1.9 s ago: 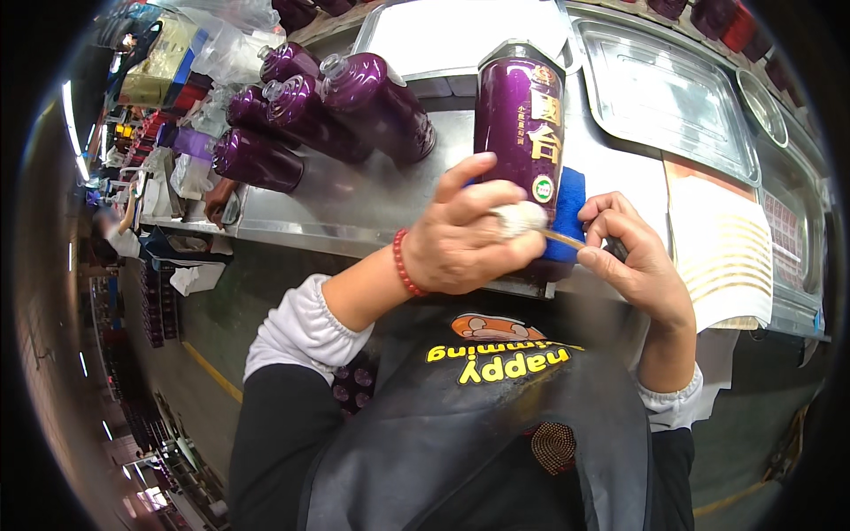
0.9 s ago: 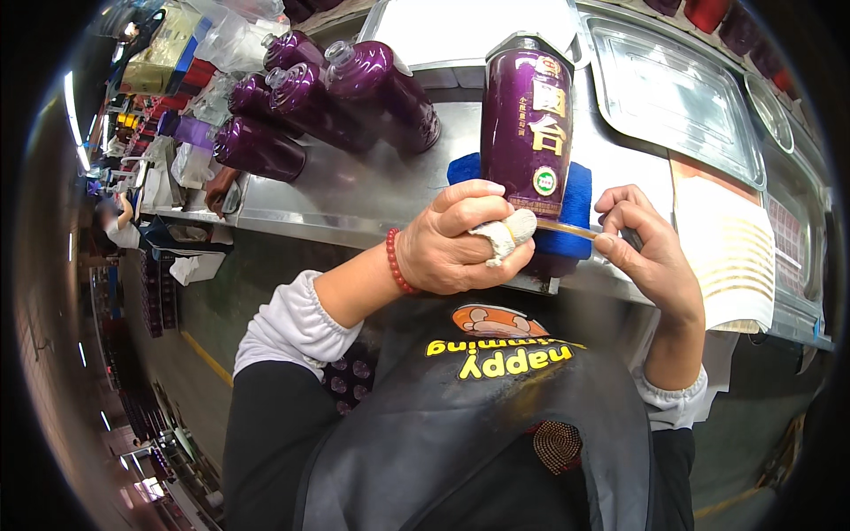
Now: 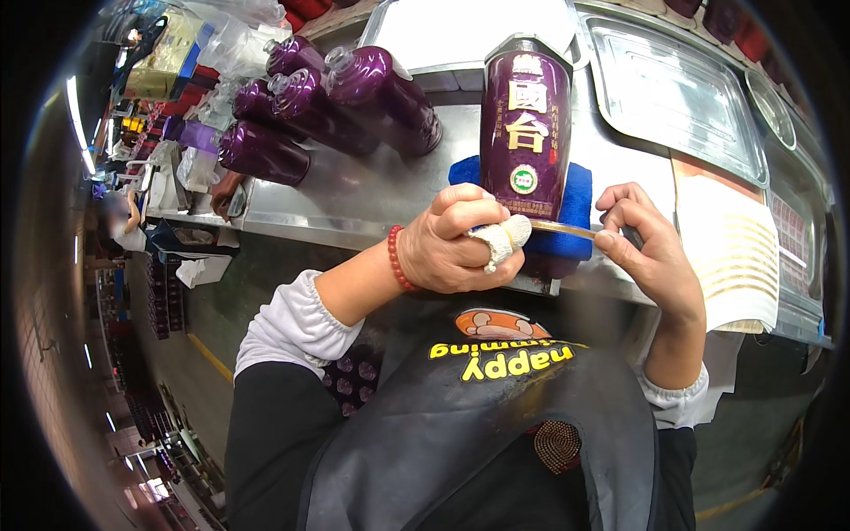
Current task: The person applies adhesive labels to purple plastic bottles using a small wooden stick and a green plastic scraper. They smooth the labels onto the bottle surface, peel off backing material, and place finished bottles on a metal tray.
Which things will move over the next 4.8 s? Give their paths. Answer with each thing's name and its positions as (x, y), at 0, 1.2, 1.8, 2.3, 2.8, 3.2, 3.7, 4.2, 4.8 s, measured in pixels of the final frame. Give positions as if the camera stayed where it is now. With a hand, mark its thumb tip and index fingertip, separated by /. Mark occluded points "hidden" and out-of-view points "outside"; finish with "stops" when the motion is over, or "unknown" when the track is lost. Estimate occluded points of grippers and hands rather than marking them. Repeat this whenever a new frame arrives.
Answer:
thin gold decal strip: (555, 227) (564, 224) (550, 222) (559, 227) (543, 228) (557, 226) (545, 224) (572, 229) (547, 224)
left hand: (500, 247)/(513, 255) (527, 245)/(538, 244) (526, 216)/(547, 186) (509, 245)/(529, 257) (507, 240)/(499, 202) (513, 247)/(530, 249) (506, 222)/(518, 208) (539, 247)/(558, 246) (499, 247)/(514, 257)
right hand: (594, 240)/(610, 242) (584, 236)/(602, 237) (580, 236)/(599, 235) (583, 237)/(598, 235) (604, 254)/(611, 258) (595, 231)/(603, 239) (586, 239)/(599, 243) (586, 235)/(595, 236) (574, 231)/(586, 231)

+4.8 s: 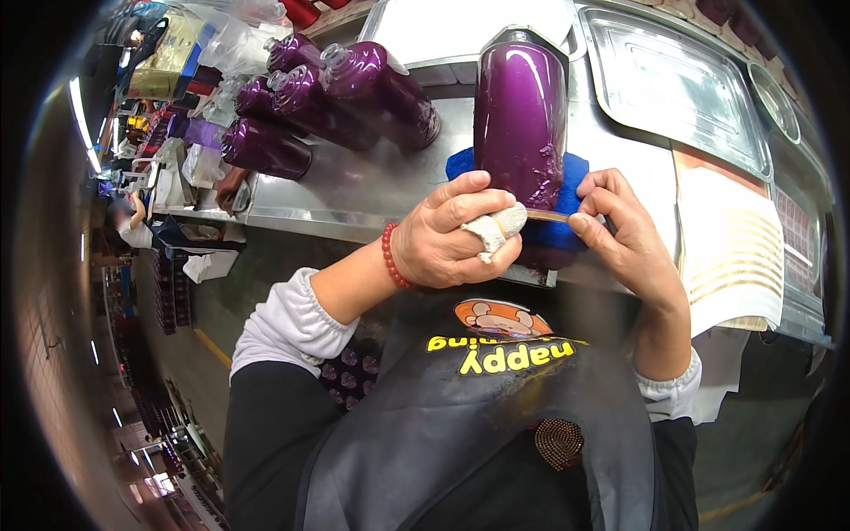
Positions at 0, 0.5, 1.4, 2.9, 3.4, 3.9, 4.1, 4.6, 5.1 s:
thin gold decal strip: (545, 215) (535, 213) (521, 211) (530, 213) stops
left hand: (496, 238)/(510, 248) (515, 214)/(523, 195) (469, 234)/(460, 199) (519, 204)/(480, 125) (522, 203)/(484, 122) (510, 200)/(477, 119) (514, 201)/(479, 117) (520, 196)/(480, 113) (513, 206)/(474, 117)
right hand: (572, 223)/(585, 223) (564, 224)/(579, 221) (562, 217)/(581, 219) (569, 249)/(555, 211) (563, 252)/(546, 215) (567, 250)/(549, 213) stops

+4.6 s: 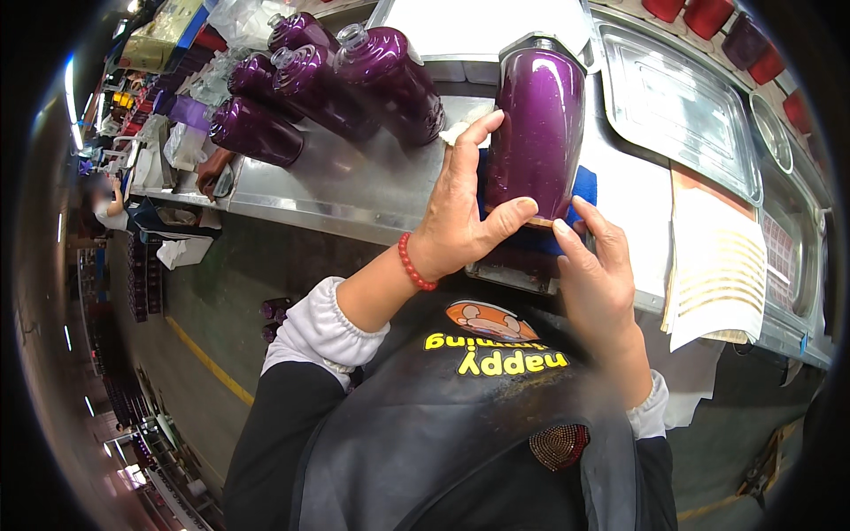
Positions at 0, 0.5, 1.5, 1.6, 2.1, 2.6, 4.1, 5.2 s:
thin gold decal strip: (535, 222) (536, 223) (541, 222) (542, 224) (517, 225) stops
green plastic scraper: hidden hidden hidden (609, 259) (582, 251) (723, 302) (672, 193) (672, 193)
pink sheet of decal labels: (778, 259) (778, 259) (778, 259) (778, 259) (778, 259) (778, 259) (778, 259) (762, 282)
left hand: (532, 204)/(497, 116) (523, 213)/(488, 119) (505, 234)/(519, 226) (507, 239)/(522, 247) (464, 230)/(493, 228) (541, 239)/(579, 241) (680, 317)/(686, 309) (600, 228)/(592, 206)
right hand: (567, 256)/(554, 222) (569, 256)/(558, 221) (583, 253)/(582, 214) (598, 246)/(607, 205) (586, 228)/(586, 219) (737, 286)/(740, 257) (779, 233)/(774, 224) (750, 259)/(751, 246)

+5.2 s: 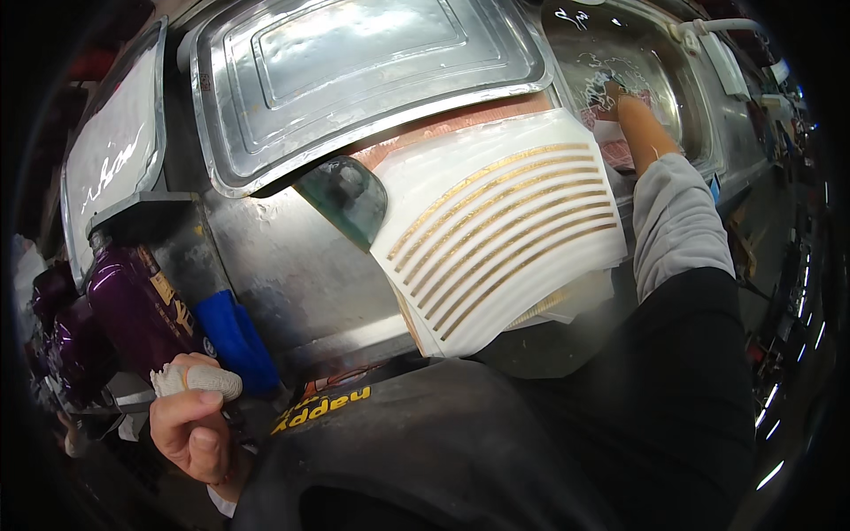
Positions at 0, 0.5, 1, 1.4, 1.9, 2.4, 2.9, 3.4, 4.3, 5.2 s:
green plastic scraper: (347, 198) (347, 198) (347, 198) (347, 198) (347, 198) (347, 198) (347, 198) (347, 198) (337, 178) hidden
pink sheet of decal labels: (622, 133) (620, 144) (618, 149) (620, 141) (619, 106) (664, 61) outside (364, 19) (223, 93) (223, 93)
left hand: (209, 446)/(209, 397) (215, 435)/(216, 389) (223, 434)/(223, 387) (227, 434)/(225, 387) (244, 438)/(243, 391) (273, 439)/(276, 418) (289, 463)/(293, 458) (299, 476)/(301, 463) (156, 411)/(161, 385) (158, 383)/(162, 364)
right hand: (594, 112)/(591, 95) (615, 122)/(613, 112) (613, 130)/(613, 128) (629, 131)/(626, 118) (637, 92)/(630, 82) (705, 49)/(688, 29) outside (428, 23)/(421, 12) (343, 182)/(345, 129) (285, 14)/(287, 9)

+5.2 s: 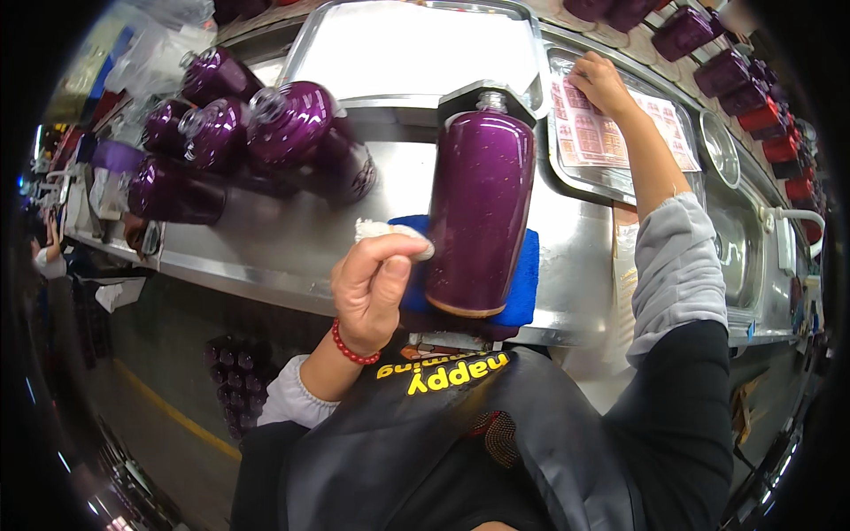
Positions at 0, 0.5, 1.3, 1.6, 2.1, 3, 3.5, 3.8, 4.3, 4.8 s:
green plastic scraper: hidden hidden hidden (588, 183) (570, 174) (542, 163) (550, 201) stops
small gold-character decal label: hidden hidden (540, 201) (513, 209) (499, 189) stops
left hand: (400, 257)/(418, 244) (409, 284)/(415, 248) (483, 304)/(443, 185) (480, 302)/(437, 181) (487, 198)/(442, 121) (478, 195)/(447, 121) (483, 199)/(446, 121) (481, 196)/(447, 119) (487, 202)/(448, 119) (480, 196)/(447, 120)
right hand: (571, 78)/(572, 75) (579, 59)/(582, 55) (554, 203)/(588, 197) (530, 174)/(558, 170) (502, 156)/(526, 151) (501, 150)/(514, 145) (512, 223)/(509, 178) (512, 226)/(508, 178) (512, 224)/(510, 173) (511, 222)/(512, 169)

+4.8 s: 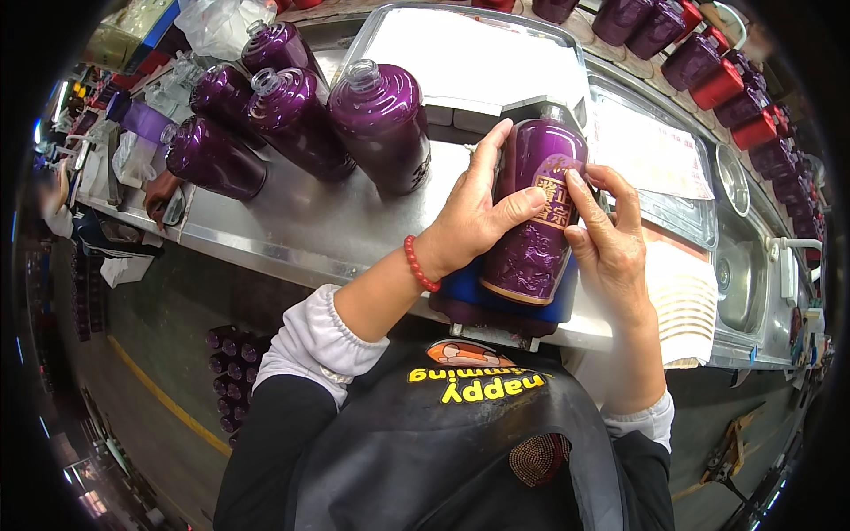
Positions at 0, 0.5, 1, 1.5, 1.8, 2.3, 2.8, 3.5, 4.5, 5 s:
purple bottle with gold lettering: (537, 206) (536, 205) (532, 205) (541, 205) (541, 205) (535, 205) (524, 211) (508, 233) (276, 351) (289, 350)
green plastic scraper: (603, 202) (605, 201) (589, 195) (553, 240) (613, 173) (564, 118) (532, 296) hidden hidden hidden
small gold-character decal label: (552, 192) (553, 192) (549, 194) (554, 192) (554, 192) (551, 192) (538, 191) (530, 255) hidden hidden
left hand: (543, 195)/(508, 127) (543, 198)/(508, 126) (545, 205)/(505, 127) (521, 265)/(542, 182) (519, 286)/(547, 231) (512, 109)/(527, 112) (555, 118)/(548, 132) (507, 132)/(491, 119) (275, 345)/(271, 355) (283, 346)/(280, 358)
right hand: (563, 223)/(569, 176) (561, 228)/(571, 176) (581, 201)/(584, 167) (565, 253)/(567, 240) (603, 158)/(610, 152) (565, 129)/(564, 115) (553, 303)/(542, 285) (498, 356)/(490, 338) (446, 229)/(422, 219) (423, 167)/(387, 134)

